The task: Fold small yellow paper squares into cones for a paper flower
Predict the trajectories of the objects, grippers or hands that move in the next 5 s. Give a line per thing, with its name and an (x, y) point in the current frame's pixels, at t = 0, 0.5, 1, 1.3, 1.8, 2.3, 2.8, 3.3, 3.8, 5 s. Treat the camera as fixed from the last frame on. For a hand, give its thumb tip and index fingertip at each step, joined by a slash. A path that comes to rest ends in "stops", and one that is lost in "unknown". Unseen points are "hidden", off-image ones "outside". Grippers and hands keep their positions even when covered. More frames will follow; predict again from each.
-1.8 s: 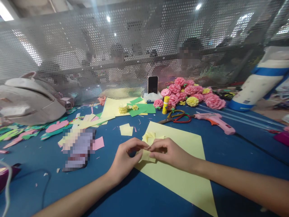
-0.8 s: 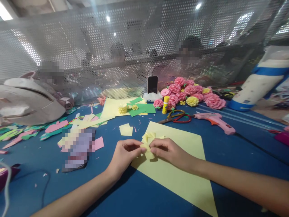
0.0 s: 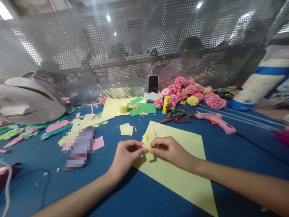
small yellow paper square: (149, 151) (149, 152) (151, 157) (152, 160) (152, 157) (149, 151) (150, 155) (150, 151) (149, 152) (148, 154)
left hand: (151, 150)/(145, 150) (151, 150)/(145, 150) (152, 153)/(146, 156) (153, 156)/(147, 159) (151, 152)/(145, 154) (148, 147)/(143, 150) (150, 152)/(144, 152) (150, 150)/(146, 146) (152, 150)/(146, 151) (158, 158)/(157, 162)
right hand: (148, 150)/(152, 154) (147, 151)/(152, 155) (149, 149)/(157, 157) (151, 150)/(163, 157) (148, 152)/(161, 164) (150, 151)/(161, 165) (149, 151)/(149, 155) (149, 154)/(150, 146) (150, 149)/(158, 154) (149, 152)/(150, 155)

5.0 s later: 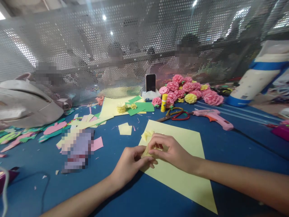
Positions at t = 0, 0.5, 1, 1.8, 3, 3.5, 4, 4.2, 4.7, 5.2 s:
small yellow paper square: (146, 153) (147, 150) (147, 155) (149, 156) (149, 152) (148, 151) (148, 152) (148, 150) (147, 147) (146, 145)
left hand: (157, 156)/(156, 160) (152, 151)/(154, 160) (149, 153)/(147, 155) (149, 160)/(150, 156) (146, 147)/(149, 154) (147, 147)/(147, 156) (149, 147)/(147, 157) (148, 146)/(147, 157) (148, 147)/(148, 155) (146, 146)/(145, 155)
right hand: (147, 150)/(149, 154) (148, 155)/(150, 150) (148, 152)/(153, 154) (147, 152)/(154, 152) (150, 147)/(159, 149) (151, 142)/(157, 147) (149, 147)/(156, 149) (146, 151)/(158, 159) (147, 152)/(158, 163) (147, 152)/(158, 166)

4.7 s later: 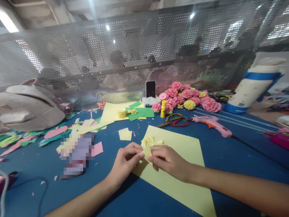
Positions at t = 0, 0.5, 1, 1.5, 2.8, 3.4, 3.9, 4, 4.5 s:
small yellow paper square: (147, 153) (145, 151) (141, 147) (146, 159) (145, 152) (147, 158) stops
left hand: (147, 153)/(147, 161) (145, 152)/(145, 161) (139, 145)/(138, 156) (151, 159)/(141, 167) (142, 147)/(142, 148) (149, 152)/(145, 154) (149, 156)/(143, 142) (148, 157)/(142, 140) (148, 157)/(143, 145)
right hand: (146, 158)/(157, 170) (147, 158)/(158, 172) (151, 152)/(158, 167) (146, 170)/(152, 159) (153, 150)/(148, 154) (149, 152)/(148, 154) (147, 155)/(149, 156) (147, 156)/(149, 157) (146, 163)/(151, 161)

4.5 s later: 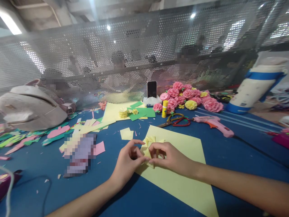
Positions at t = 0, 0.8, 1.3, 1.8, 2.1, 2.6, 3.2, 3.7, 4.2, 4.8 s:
left hand: (150, 156)/(145, 145) (147, 151)/(148, 155) (149, 152)/(148, 157) (150, 155)/(148, 157) (151, 156)/(148, 157) (153, 156)/(149, 156) (151, 156)/(147, 153) (150, 156)/(148, 155) (152, 156)/(148, 158) (151, 156)/(145, 158)
right hand: (148, 162)/(152, 160) (148, 155)/(154, 153) (149, 154)/(153, 148) (149, 153)/(151, 149) (148, 155)/(150, 149) (149, 156)/(150, 149) (147, 157)/(153, 153) (148, 157)/(153, 152) (147, 158)/(154, 154) (150, 149)/(158, 153)

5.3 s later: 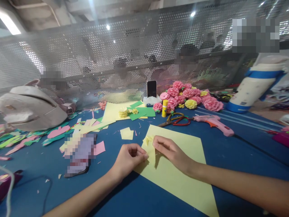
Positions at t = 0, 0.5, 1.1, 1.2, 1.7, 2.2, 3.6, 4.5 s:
small yellow paper square: (151, 153) (148, 150) (147, 149) (147, 149) (150, 154) (149, 154) (149, 152) (148, 159)
left hand: (153, 156)/(145, 158) (150, 151)/(143, 154) (146, 147)/(141, 151) (148, 149)/(142, 152) (151, 155)/(145, 157) (147, 148)/(147, 150) (144, 157)/(145, 147) (149, 166)/(150, 169)
right hand: (152, 143)/(160, 152) (147, 153)/(158, 159) (147, 156)/(157, 162) (148, 155)/(157, 161) (151, 149)/(164, 159) (151, 147)/(153, 150) (154, 156)/(148, 147) (154, 168)/(149, 157)

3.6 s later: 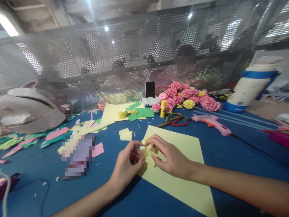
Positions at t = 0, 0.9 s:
small yellow paper square: (147, 153) (147, 160)
left hand: (142, 158)/(144, 148) (148, 167)/(149, 170)
right hand: (153, 157)/(146, 148) (152, 168)/(148, 157)

